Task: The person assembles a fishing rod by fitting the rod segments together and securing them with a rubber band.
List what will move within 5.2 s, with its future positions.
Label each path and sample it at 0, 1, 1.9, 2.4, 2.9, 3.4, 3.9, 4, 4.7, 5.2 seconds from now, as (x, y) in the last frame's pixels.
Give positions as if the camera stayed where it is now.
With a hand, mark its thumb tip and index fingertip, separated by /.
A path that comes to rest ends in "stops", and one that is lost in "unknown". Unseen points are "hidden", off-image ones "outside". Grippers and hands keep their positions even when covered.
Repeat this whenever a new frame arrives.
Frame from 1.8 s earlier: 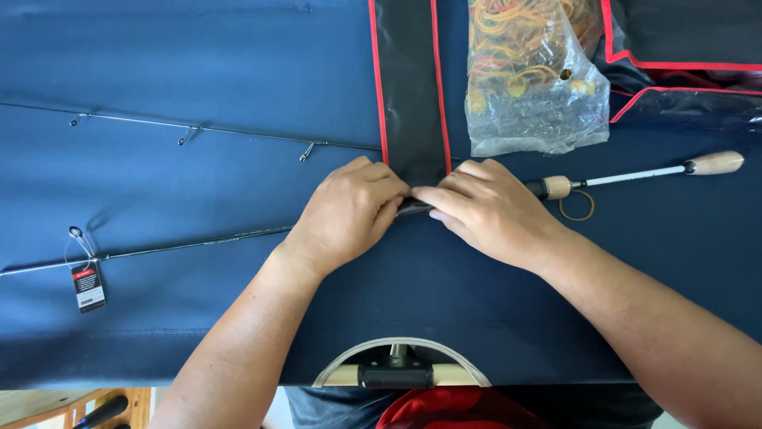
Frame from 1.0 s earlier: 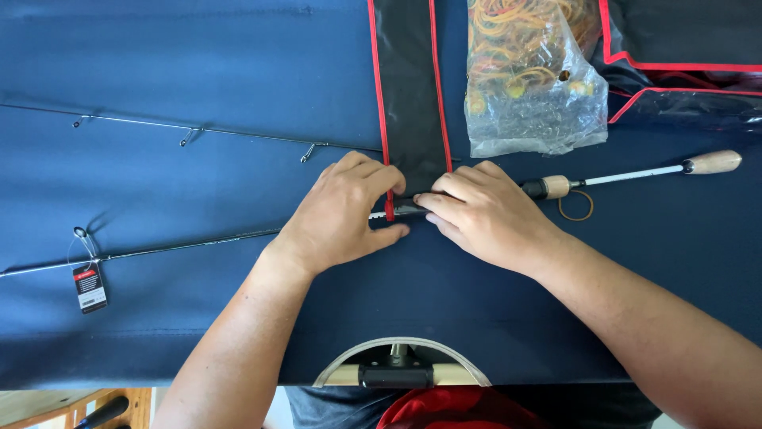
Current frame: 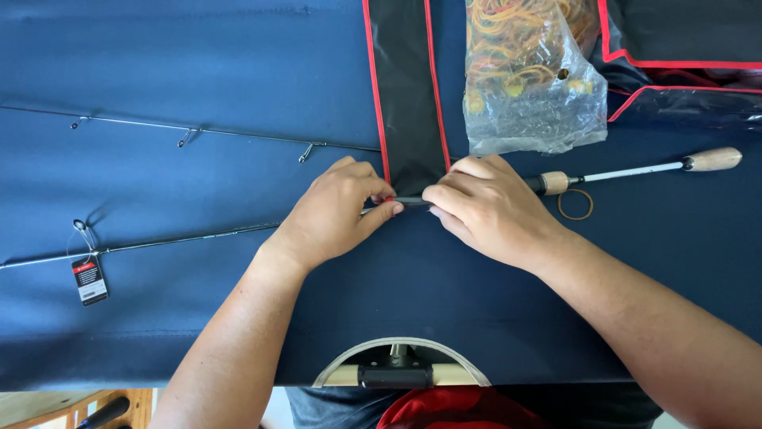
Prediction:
fishing rod section with cork handle: (379, 209) (383, 215) (383, 214) (383, 214) (387, 211) (386, 206) (389, 216) stops
black rod sleeve with red trim: (406, 101) (409, 105) (416, 107) (415, 106) (422, 104) (421, 102) (426, 104) stops
left hand: (393, 206)/(392, 197) (401, 230)/(406, 197) (408, 230)/(408, 198) (415, 231)/(410, 188) (413, 228)/(409, 183) (412, 209)/(414, 192) (414, 224)/(417, 202) (414, 226)/(418, 205) (419, 229)/(426, 210) (421, 230)/(426, 210)
right hand: (433, 206)/(427, 199) (439, 204)/(430, 202) (443, 207)/(442, 201) (440, 212)/(441, 201) (441, 204)/(438, 200) (456, 213)/(445, 169) (488, 209)/(494, 199) (480, 217)/(491, 202) (459, 226)/(461, 193) (460, 232)/(461, 189)

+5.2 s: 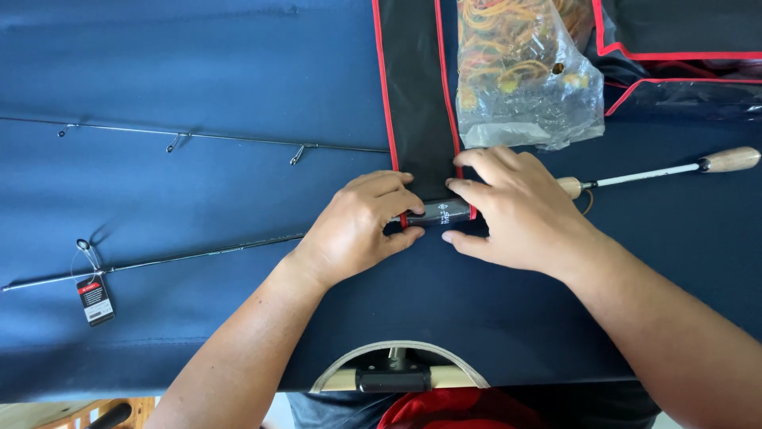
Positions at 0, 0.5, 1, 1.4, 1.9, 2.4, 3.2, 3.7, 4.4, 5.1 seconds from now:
fishing rod section with cork handle: (388, 220) (389, 221) (389, 220) (390, 220) (391, 220) (390, 218) (388, 214) (388, 209) (385, 207) (384, 204)
left hand: (416, 231)/(420, 211) (418, 226)/(423, 211) (416, 227)/(415, 211) (415, 227)/(411, 214) (413, 224)/(408, 210) (413, 211)/(407, 199) (412, 220)/(408, 200) (408, 211)/(405, 199) (398, 217)/(396, 199) (397, 216)/(398, 190)
right hand: (455, 232)/(455, 190) (452, 224)/(448, 192) (462, 219)/(464, 207) (465, 217)/(463, 206) (464, 215)/(456, 204) (464, 217)/(464, 204) (459, 211)/(457, 200) (456, 217)/(447, 190) (455, 211)/(453, 190) (457, 200)/(452, 190)

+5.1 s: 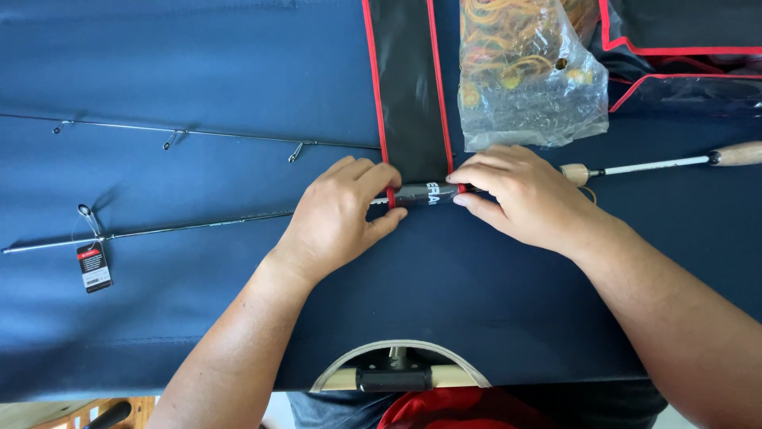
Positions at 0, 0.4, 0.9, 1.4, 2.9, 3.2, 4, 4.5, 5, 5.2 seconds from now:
fishing rod section with cork handle: (383, 200) (383, 201) (383, 203) (383, 203) (387, 206) (386, 205) (386, 208) (387, 212) (388, 217) (389, 218)
left hand: (397, 212)/(398, 186) (397, 204)/(393, 188) (393, 209)/(396, 189) (391, 216)/(393, 187) (395, 219)/(395, 195) (395, 215)/(393, 194) (393, 218)/(399, 193) (413, 221)/(402, 199) (421, 225)/(412, 207) (420, 223)/(412, 211)

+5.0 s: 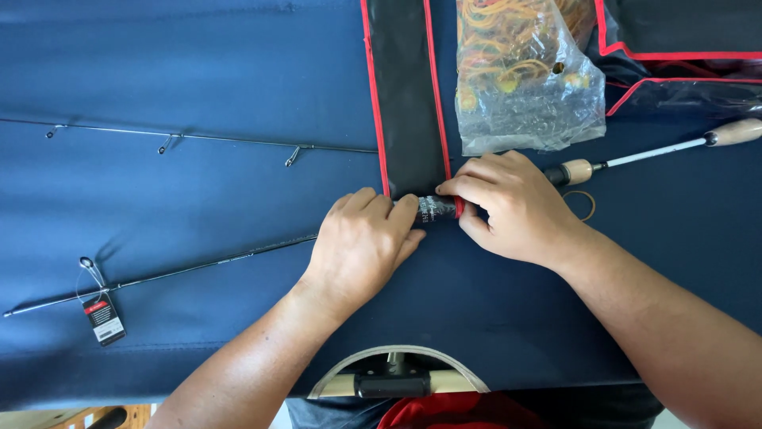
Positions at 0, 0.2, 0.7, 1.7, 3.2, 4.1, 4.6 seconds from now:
black rod sleeve with red trim: (406, 108) (407, 110) (424, 117) (418, 111) (417, 109) stops
right hand: (468, 200)/(443, 194) (467, 202)/(443, 196) (470, 225)/(450, 218) (462, 215)/(466, 212) (455, 220)/(462, 213) (451, 228)/(445, 194) (456, 211)/(461, 207)

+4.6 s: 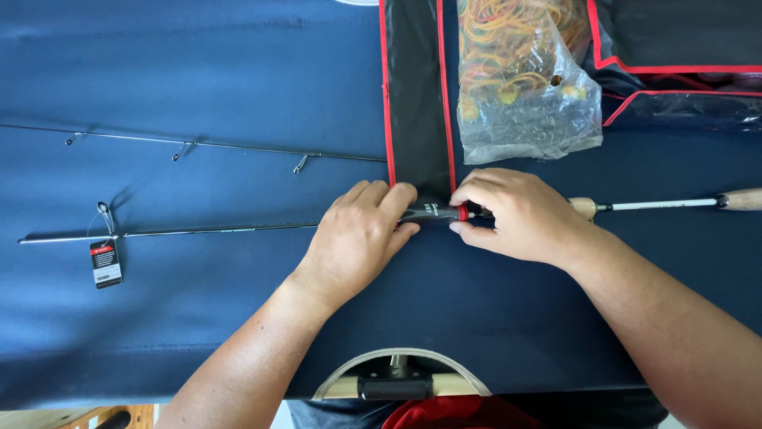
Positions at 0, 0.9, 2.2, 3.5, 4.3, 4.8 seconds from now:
black rod sleeve with red trim: (417, 111) (424, 110) (423, 109) (417, 120) (419, 128) (418, 130)
right hand: (458, 217)/(463, 212) (456, 219)/(457, 207) (454, 222)/(455, 205) stops

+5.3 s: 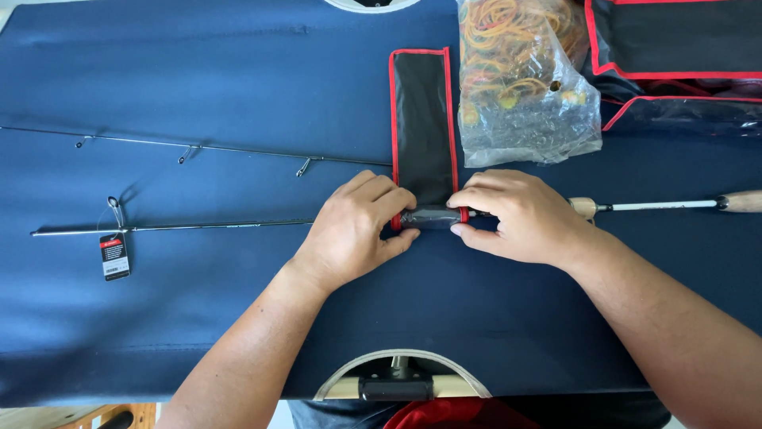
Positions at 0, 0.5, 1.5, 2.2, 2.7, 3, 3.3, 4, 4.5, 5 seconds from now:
black rod sleeve with red trim: (424, 137) (425, 144) (424, 155) (425, 161) (421, 166) (424, 170) (425, 174) (427, 189) (430, 203) (430, 208)
right hand: (459, 223)/(454, 208) (459, 228)/(452, 208) (455, 229)/(451, 215) (457, 230)/(453, 210) (454, 232)/(452, 214) (455, 229)/(453, 215) (456, 222)/(454, 216) (451, 234)/(457, 219) stops

